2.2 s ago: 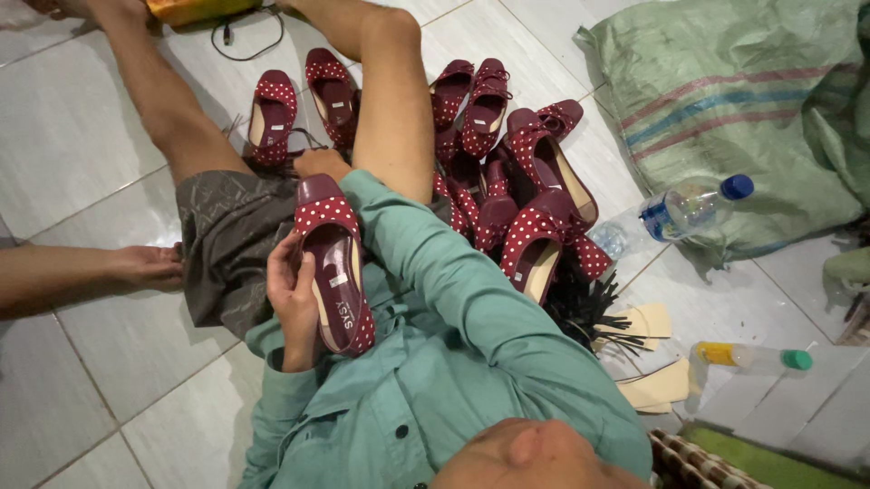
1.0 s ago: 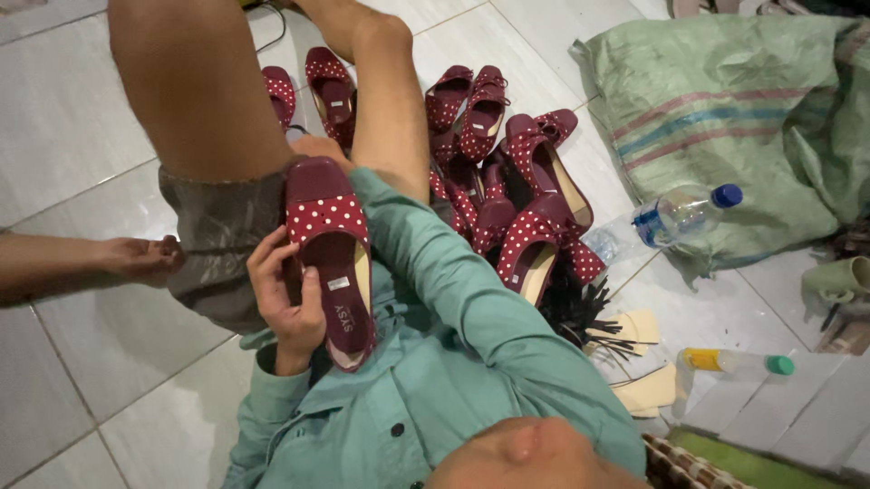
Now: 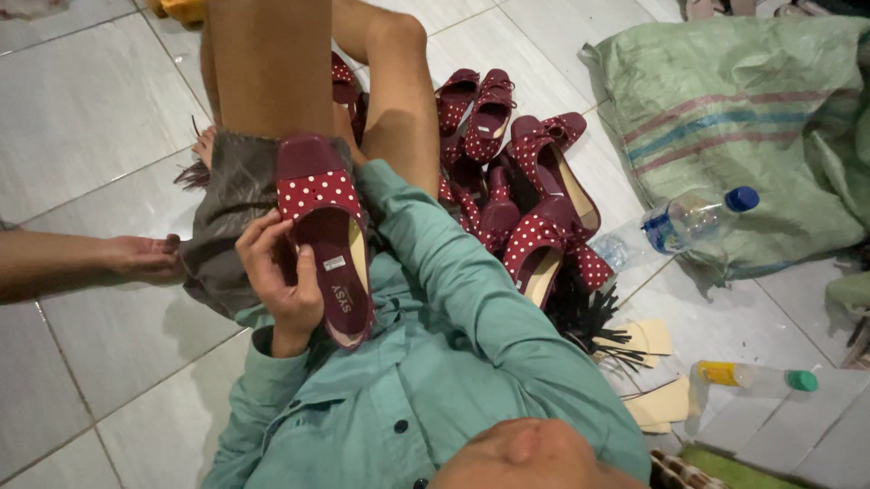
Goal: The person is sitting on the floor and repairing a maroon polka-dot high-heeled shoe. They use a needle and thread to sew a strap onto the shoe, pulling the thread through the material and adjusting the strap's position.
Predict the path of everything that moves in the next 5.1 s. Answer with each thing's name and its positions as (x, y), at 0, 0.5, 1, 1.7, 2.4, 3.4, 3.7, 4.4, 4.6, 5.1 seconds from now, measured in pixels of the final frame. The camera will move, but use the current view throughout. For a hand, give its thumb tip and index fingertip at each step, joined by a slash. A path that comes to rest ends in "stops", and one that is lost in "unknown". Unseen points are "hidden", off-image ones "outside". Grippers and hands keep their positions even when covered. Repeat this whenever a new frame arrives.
thin maroon strap: hidden (355, 72) (378, 93) (403, 148) (414, 142) (334, 151) (321, 173) (332, 169) (349, 152) (360, 132)
left hand: (304, 246)/(285, 223) (326, 284)/(310, 266) (370, 200)/(351, 162) (371, 248)/(364, 224) (344, 276)/(349, 250) (328, 226)/(319, 206) (331, 215)/(320, 195) (346, 227)/(334, 210) (351, 278)/(335, 230) (343, 312)/(341, 263)
right hand: (300, 117)/(301, 108) (378, 54)/(361, 49) (432, 48)/(412, 37) (455, 89)/(439, 77) (486, 63)/(469, 46) (378, 92)/(354, 80) (331, 174)/(310, 154) (338, 212)/(339, 202) (339, 186)/(348, 187) (348, 172)/(344, 171)

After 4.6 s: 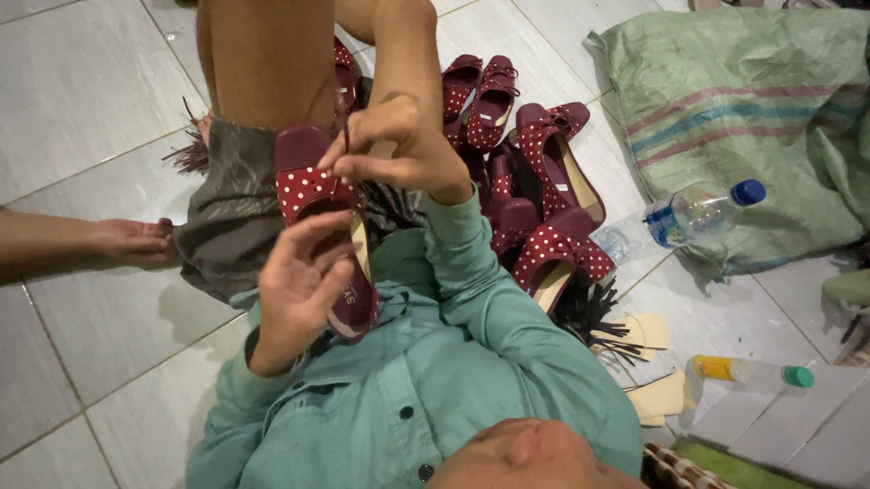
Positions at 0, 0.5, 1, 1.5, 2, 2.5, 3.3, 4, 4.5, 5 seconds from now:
maroon polka-dot shoe: (326, 228) (326, 228) (316, 224) (284, 108) (298, 137) (293, 132) (292, 139) (293, 136) (293, 136) (282, 141)
thin maroon strap: (347, 133) (358, 113) (352, 113) (402, 68) (389, 39) (358, 46) (379, 55) (379, 45) (379, 49) (355, 66)
thin metal needle: hidden hidden hidden (333, 104) (344, 92) (313, 99) (306, 99) (308, 101) (310, 91) hidden
left hand: (346, 263)/(331, 214) (338, 298)/(337, 249) (341, 252)/(312, 190) (311, 164)/(283, 93) (315, 154)/(318, 121) (311, 130)/(332, 98) (320, 144)/(324, 114) (325, 146)/(324, 117) (311, 142)/(314, 113) (313, 141)/(312, 116)
right hand: (335, 169)/(345, 170) (345, 154)/(341, 154) (339, 155)/(337, 155) (359, 94)/(345, 67) (356, 65)/(334, 27) (328, 85)/(308, 69) (315, 95)/(293, 72) (314, 100)/(292, 75) (320, 89)/(302, 65) (316, 97)/(304, 81)

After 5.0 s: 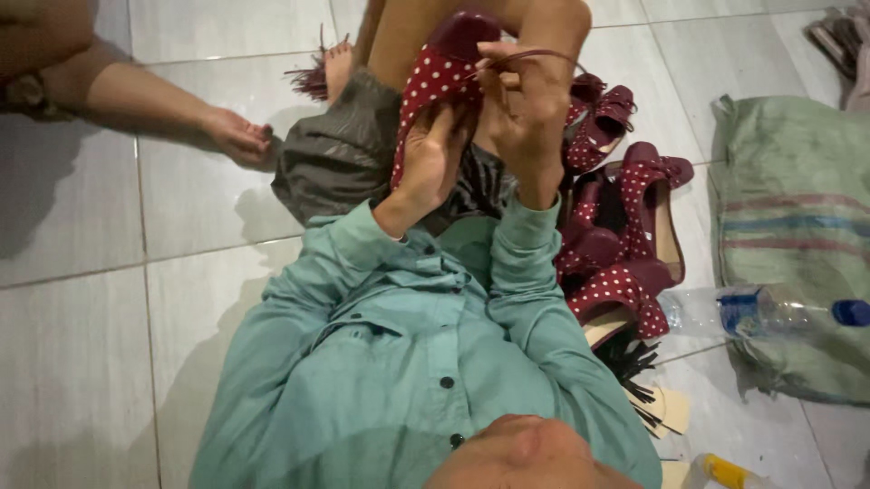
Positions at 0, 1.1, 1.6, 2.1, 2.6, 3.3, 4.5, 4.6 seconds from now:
thin maroon strap: (541, 52) (511, 85) (523, 63) (524, 15) (488, 26) (482, 37) (469, 51) (471, 48)
left hand: (447, 108)/(455, 84) (449, 108)/(463, 91) (452, 104)/(461, 87) (436, 101)/(455, 93) (454, 103)/(470, 91) (448, 99)/(469, 91) (436, 91)/(470, 93) (448, 103)/(476, 113)
right hand: (488, 68)/(488, 49) (478, 77)/(469, 67) (471, 69)/(477, 50) (459, 64)/(492, 33) (468, 68)/(496, 47) (462, 88)/(470, 70) (457, 102)/(458, 96) (463, 98)/(461, 93)

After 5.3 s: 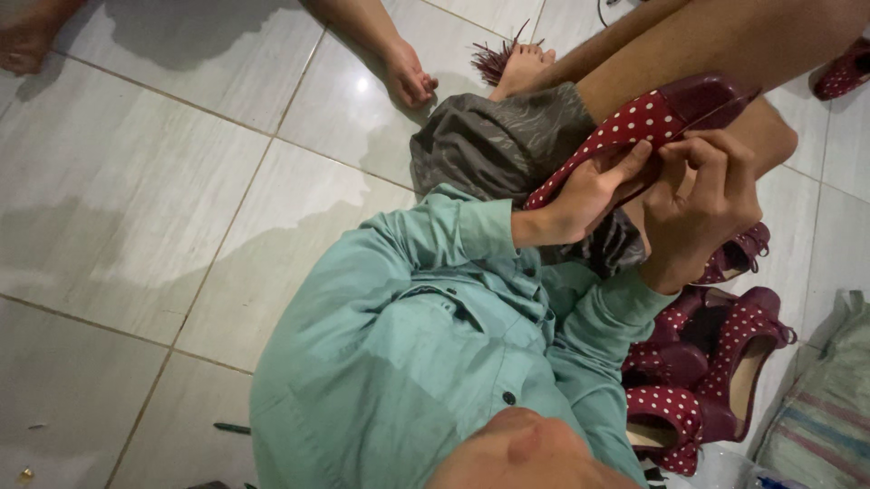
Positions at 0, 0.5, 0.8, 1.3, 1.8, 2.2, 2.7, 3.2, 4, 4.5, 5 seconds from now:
maroon polka-dot shoe: (632, 139) (631, 137) (635, 141) (648, 145) (632, 183) (631, 187) (632, 191) (630, 194) (619, 179) stops
thin maroon strap: (720, 109) (719, 108) (725, 115) hidden hidden hidden hidden (817, 138) (822, 205) (736, 210) (727, 200)
left hand: (639, 151)/(660, 144) (636, 147)/(656, 147) (641, 150)/(661, 148) (634, 203)/(655, 183) (662, 195)/(677, 182) (672, 192)/(671, 175) (675, 208)/(674, 196) (677, 202)/(671, 194) (667, 155)/(673, 145) (675, 167)/(677, 150) (688, 164)/(683, 146)
right hand: (680, 154)/(680, 154) (675, 151)/(680, 155) (693, 147)/(708, 155) (724, 134)/(746, 123) (737, 148)/(745, 129) (740, 149)/(738, 127) (771, 154)/(740, 108) (812, 160)/(803, 119) (839, 242)/(854, 217) (834, 293)/(771, 270) (723, 272)/(750, 253)

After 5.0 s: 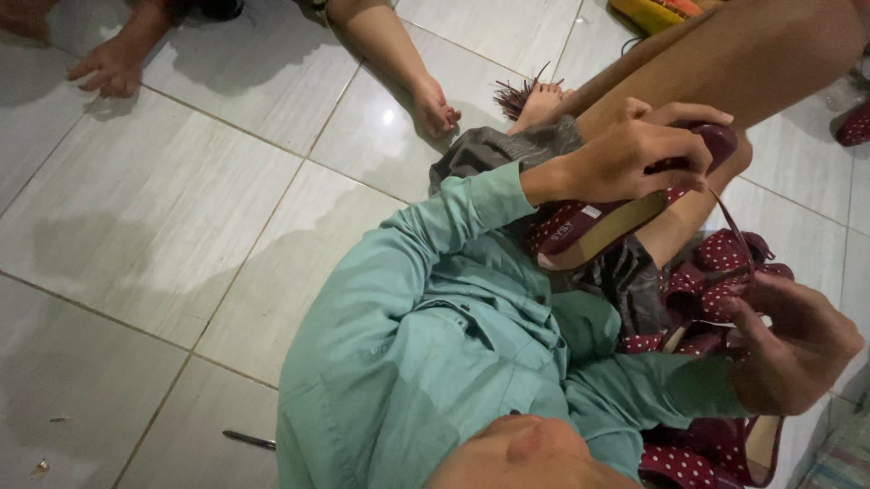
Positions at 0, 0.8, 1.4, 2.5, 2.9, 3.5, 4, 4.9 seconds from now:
thin maroon strap: (734, 231) (738, 266) (781, 217) (742, 213) (739, 212) (737, 209) (742, 208) (744, 226)
left hand: (697, 194)/(693, 176) (688, 199)/(680, 185) (686, 200)/(677, 189) (682, 199)/(675, 192) (680, 198)/(675, 193) (677, 198)/(671, 191) (677, 202)/(672, 194) (677, 188)/(682, 182)
right hand: (730, 300)/(756, 283) (771, 312)/(787, 308) outside/(869, 275) (623, 222)/(629, 203) (618, 227)/(624, 207) (615, 221)/(622, 196) (662, 200)/(683, 182) (849, 303)/(797, 287)

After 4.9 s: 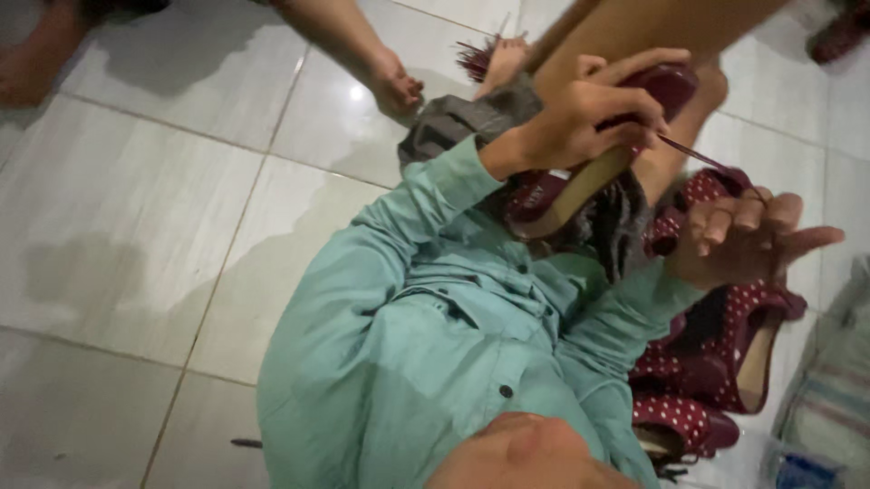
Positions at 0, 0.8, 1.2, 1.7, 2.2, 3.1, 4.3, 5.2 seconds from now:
thin maroon strap: (720, 168) (770, 134) (760, 143) (764, 163) (756, 180) (723, 163) (755, 196) hidden
left hand: (647, 137)/(652, 130) (643, 136)/(648, 119) (639, 131)/(630, 124) (641, 139)/(639, 127) (640, 138)/(632, 128) (637, 126)/(644, 102) (632, 142)/(644, 124) (628, 124)/(644, 112)
right hand: (832, 233)/(779, 225) (868, 250)/outside (838, 233)/(867, 210) (861, 252)/outside (865, 244)/outside (805, 210)/(807, 184) outside/(818, 235) (737, 231)/(722, 219)

